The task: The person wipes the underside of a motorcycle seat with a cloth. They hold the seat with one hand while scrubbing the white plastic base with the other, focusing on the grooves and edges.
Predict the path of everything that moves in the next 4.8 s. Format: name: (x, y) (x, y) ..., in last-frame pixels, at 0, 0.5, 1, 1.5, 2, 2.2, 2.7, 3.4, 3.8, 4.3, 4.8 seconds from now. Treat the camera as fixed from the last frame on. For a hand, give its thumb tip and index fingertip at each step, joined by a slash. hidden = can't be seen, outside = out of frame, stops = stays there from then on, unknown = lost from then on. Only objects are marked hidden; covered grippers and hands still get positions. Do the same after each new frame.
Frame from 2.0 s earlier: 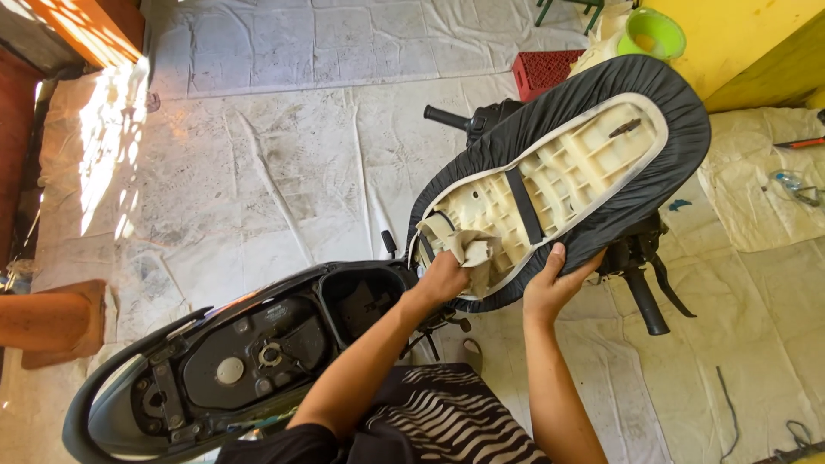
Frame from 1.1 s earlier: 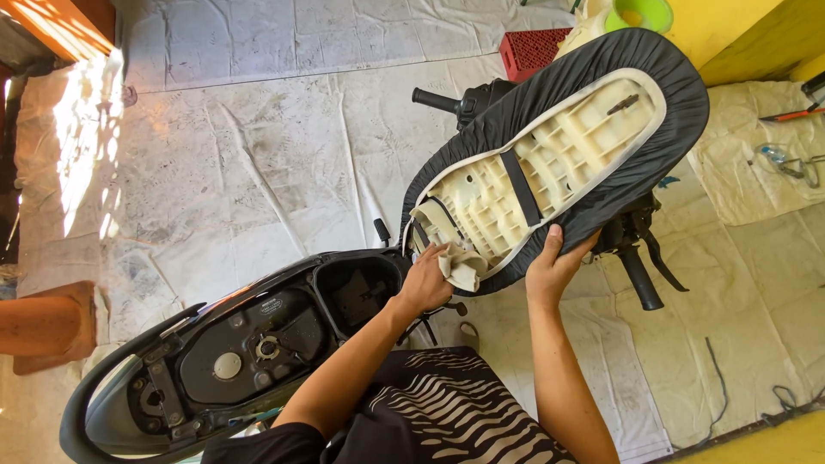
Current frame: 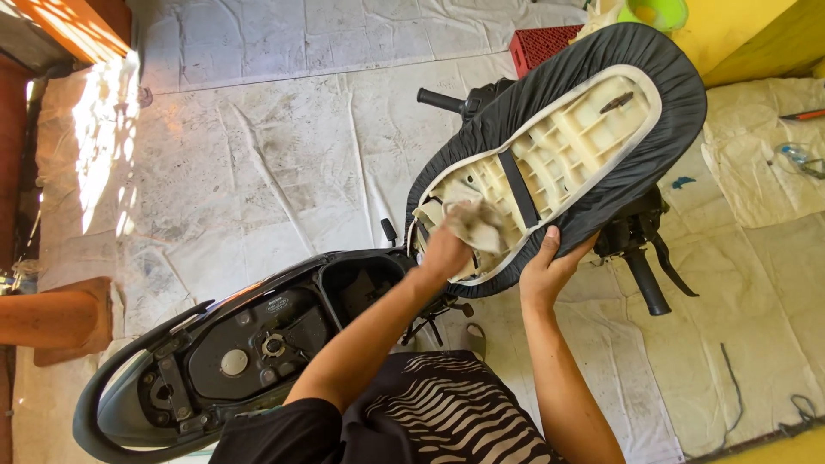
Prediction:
beige cleaning cloth: (474, 227) (479, 251) (485, 218) (473, 220) (480, 223) (479, 219) (466, 246) (425, 244) (407, 223) (400, 217) (409, 223)
left hand: (468, 234)/(472, 215) (498, 256)/(499, 242) (485, 234)/(482, 206) (479, 227)/(472, 215) (491, 226)/(477, 213) (491, 221)/(479, 211) (484, 246)/(482, 240) (429, 239)/(420, 236) (427, 217)/(417, 217) (411, 210)/(406, 217) (431, 228)/(428, 226)
right hand: (557, 224)/(599, 216) (552, 228)/(595, 217) (533, 231)/(589, 212) (538, 231)/(587, 211) (539, 230)/(586, 211) (543, 229)/(588, 211) (544, 237)/(607, 225) (437, 305)/(446, 280) (436, 310)/(437, 282) stops

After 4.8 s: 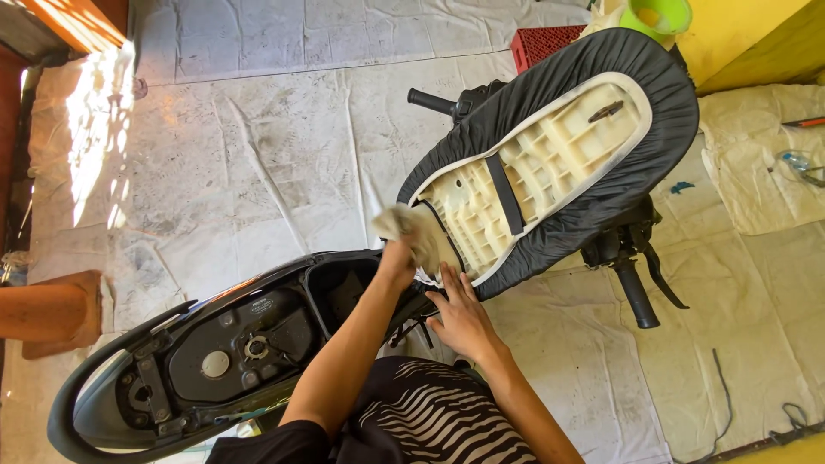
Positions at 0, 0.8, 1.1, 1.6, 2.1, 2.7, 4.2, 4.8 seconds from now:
beige cleaning cloth: (402, 228) (406, 191) (441, 228) (390, 229) (409, 197) (456, 257) (443, 196) (423, 199)
black motorcycle seat with white base: (547, 166) (547, 166) (547, 166) (547, 166) (547, 166) (547, 166) (572, 157) (579, 144)
left hand: (424, 235)/(422, 231) (411, 205)/(404, 189) (432, 248)/(440, 219) (405, 240)/(401, 239) (408, 220)/(406, 216) (444, 275)/(460, 256) (476, 235)/(470, 228) (441, 205)/(444, 208)
right hand: (428, 319)/(430, 295) (431, 316)/(427, 291) (428, 318)/(427, 295) (426, 318)/(424, 296) (430, 311)/(430, 294) (433, 311)/(435, 318) (483, 273)/(471, 257) (482, 262)/(471, 245)

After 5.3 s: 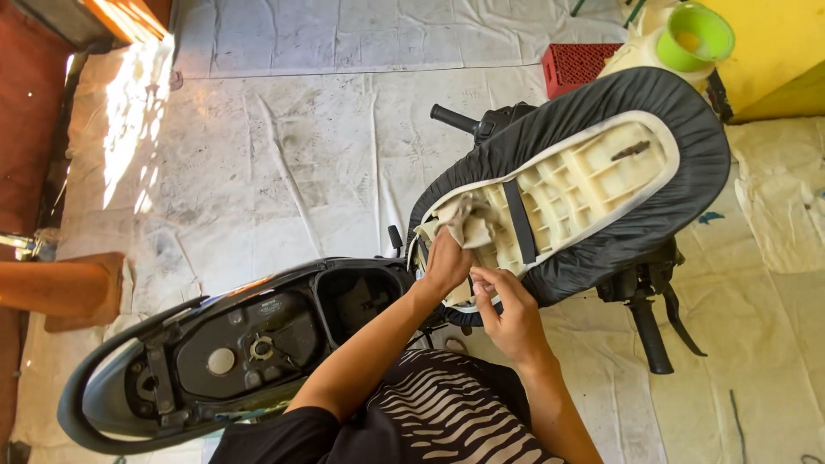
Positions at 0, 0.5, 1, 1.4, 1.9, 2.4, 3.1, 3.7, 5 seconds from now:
beige cleaning cloth: (467, 222) (471, 214) (461, 216) (455, 220) (455, 241) (412, 218) (463, 271) (479, 270) (454, 237)
left hand: (470, 237)/(472, 212) (471, 231)/(469, 207) (464, 232)/(470, 204) (458, 238)/(461, 208) (455, 256)/(470, 227) (422, 225)/(424, 219) (477, 298)/(480, 296) (483, 291)/(487, 260) (465, 253)/(469, 256)
right hand: (476, 284)/(471, 267) (474, 286)/(470, 271) (479, 287)/(474, 276) (484, 280)/(478, 270) (490, 281)/(482, 271) (487, 283)/(478, 273) (487, 282)/(478, 277) (495, 294)/(495, 281) (506, 297)/(498, 290)

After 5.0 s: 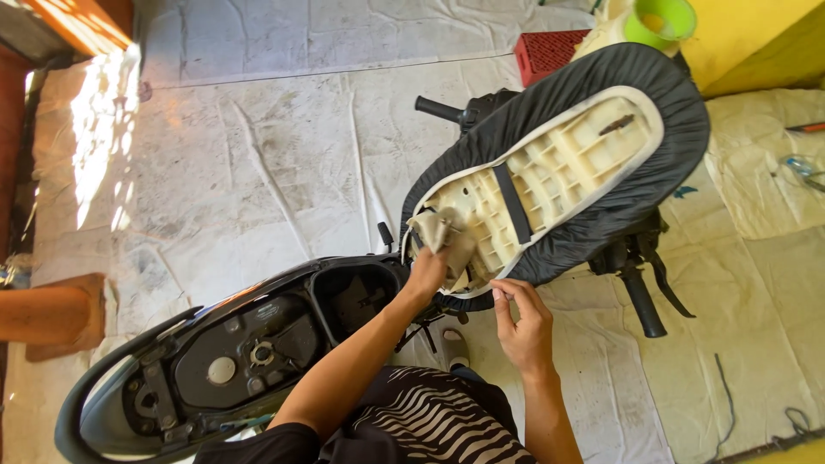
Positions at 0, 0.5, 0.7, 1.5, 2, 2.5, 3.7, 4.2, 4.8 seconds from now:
beige cleaning cloth: (442, 236) (455, 244) (453, 268) (420, 242) (392, 230) (419, 216) (424, 284) (408, 291) (377, 273)
black motorcycle seat with white base: (554, 177) (550, 178) (546, 179) (546, 181) (537, 180) (540, 186) (546, 179) stops
left hand: (454, 250)/(458, 254) (439, 269)/(461, 221) (442, 277)/(460, 269) (431, 243)/(428, 243) (397, 229)/(388, 235) (413, 226)/(414, 207) (428, 278)/(434, 279) (400, 281)/(404, 286) (356, 265)/(362, 255)
right hand: (497, 289)/(489, 283) (492, 298)/(485, 291) (484, 296)/(477, 289) (457, 295)/(453, 283) (465, 290)/(460, 280) (463, 294)/(457, 281) (445, 292)/(469, 262) (430, 303)/(436, 276) (413, 255)/(414, 259)

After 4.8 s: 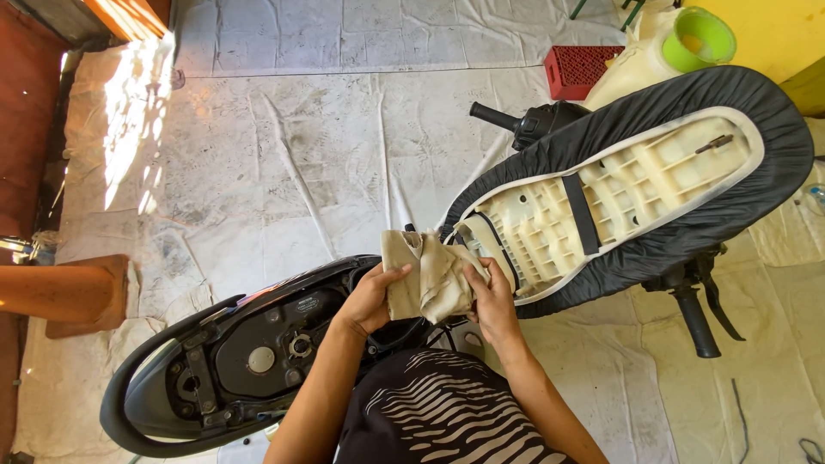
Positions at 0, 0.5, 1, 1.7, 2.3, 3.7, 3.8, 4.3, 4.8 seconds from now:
beige cleaning cloth: (427, 276) (413, 260) (420, 239) (530, 234) (485, 190) (535, 274) (522, 277) (413, 245) (468, 271)
black motorcycle seat with white base: (624, 193) (624, 193) (624, 193) (613, 196) stops
left hand: (407, 266)/(410, 257) (417, 250)/(428, 256) (420, 222)/(433, 236) (539, 236)/(535, 224) (490, 207)/(486, 195) (519, 278)/(543, 246) (511, 279)/(529, 253) (421, 253)/(415, 253) (478, 272)/(468, 270)
right hand: (467, 260)/(464, 263) (427, 294)/(413, 259) (568, 275)/(568, 264) (608, 248)/(653, 238) stops

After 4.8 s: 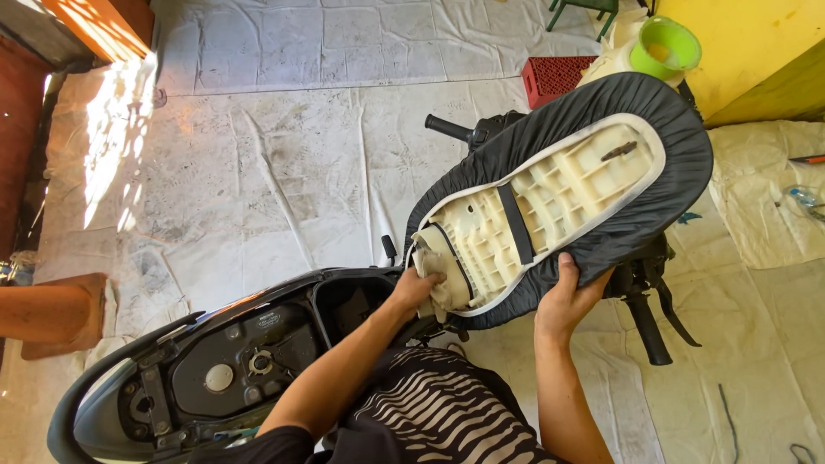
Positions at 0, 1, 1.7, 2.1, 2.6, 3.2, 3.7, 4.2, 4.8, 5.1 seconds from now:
beige cleaning cloth: (438, 277) (436, 288) (449, 248) (451, 287) (447, 213) (467, 292) (450, 235) (449, 288) (438, 242) (454, 298)
left hand: (447, 278)/(440, 277) (441, 292)/(441, 289) (444, 258)/(459, 238) (454, 283)/(461, 272) (432, 227)/(444, 199) (442, 294)/(458, 282) (445, 248)/(465, 226) (455, 291)/(458, 279) (435, 249)/(448, 227) (451, 299)/(460, 281)

